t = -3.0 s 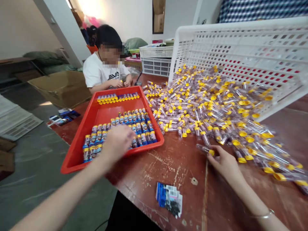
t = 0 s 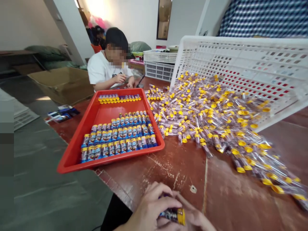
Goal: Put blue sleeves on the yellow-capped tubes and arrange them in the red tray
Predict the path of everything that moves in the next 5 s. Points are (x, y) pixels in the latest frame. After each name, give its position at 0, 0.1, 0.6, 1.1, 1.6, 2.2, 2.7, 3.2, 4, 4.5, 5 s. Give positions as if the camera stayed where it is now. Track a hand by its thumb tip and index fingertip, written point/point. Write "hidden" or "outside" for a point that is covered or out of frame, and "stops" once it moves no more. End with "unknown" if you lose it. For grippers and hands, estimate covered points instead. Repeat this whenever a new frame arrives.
yellow-capped clear tube: (172, 215) (156, 184) (110, 124) stops
yellow-capped clear tube: hidden hidden hidden (208, 163) (204, 198) (201, 201) (185, 212) (190, 226) (189, 228) (187, 226) (176, 216)
blue printed sleeve: (168, 214) (152, 186) (125, 146) (111, 125) stops
blue printed sleeve: hidden hidden hidden hidden (167, 197) (166, 197) (173, 212) (184, 225) (185, 226) (183, 225) (173, 216)
left hand: (178, 225)/(185, 208) (158, 184)/(162, 173) (112, 121)/(107, 123) (168, 212)/(170, 209) (164, 207)/(163, 211) (169, 208)/(166, 209) (180, 228)/(185, 208) outside/(197, 219) outside/(198, 221) outside/(194, 221) (182, 223)/(181, 207)
right hand: (189, 213)/(171, 198) (195, 179)/(186, 169) (204, 146)/(204, 144) (208, 161)/(204, 154) (212, 203)/(206, 191) (213, 212)/(205, 199) (197, 220)/(190, 207) (198, 226)/(185, 209) (199, 229)/(178, 216) unknown

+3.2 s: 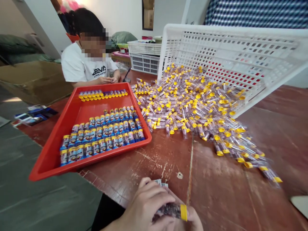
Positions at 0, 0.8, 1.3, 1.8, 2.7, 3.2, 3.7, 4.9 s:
yellow-capped clear tube: (172, 210) (171, 212) (170, 211) (160, 204) (86, 123) stops
yellow-capped clear tube: hidden hidden hidden hidden (186, 154) (185, 172) (176, 187) (167, 210)
blue printed sleeve: (167, 210) (167, 211) (166, 211) (156, 204) (86, 124) stops
blue printed sleeve: hidden hidden hidden hidden hidden (153, 185) (157, 188) (163, 210)
left hand: (176, 218)/(178, 203) (179, 221)/(179, 204) (176, 220)/(176, 205) (162, 210)/(164, 194) (139, 170)/(137, 173) (154, 199)/(154, 202) (153, 196)/(151, 200) (178, 218)/(179, 204)
right hand: (180, 209)/(168, 196) (180, 211)/(160, 203) unknown

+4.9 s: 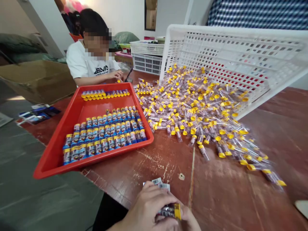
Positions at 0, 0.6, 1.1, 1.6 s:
yellow-capped clear tube: (169, 211) (128, 158) (103, 138) (84, 123)
yellow-capped clear tube: (204, 152) (204, 152) (204, 155) (207, 157)
blue printed sleeve: (166, 211) (123, 160) (100, 139) (84, 124)
left hand: (181, 219)/(182, 205) (132, 156)/(132, 153) (88, 115)/(85, 119) (159, 207)/(170, 191)

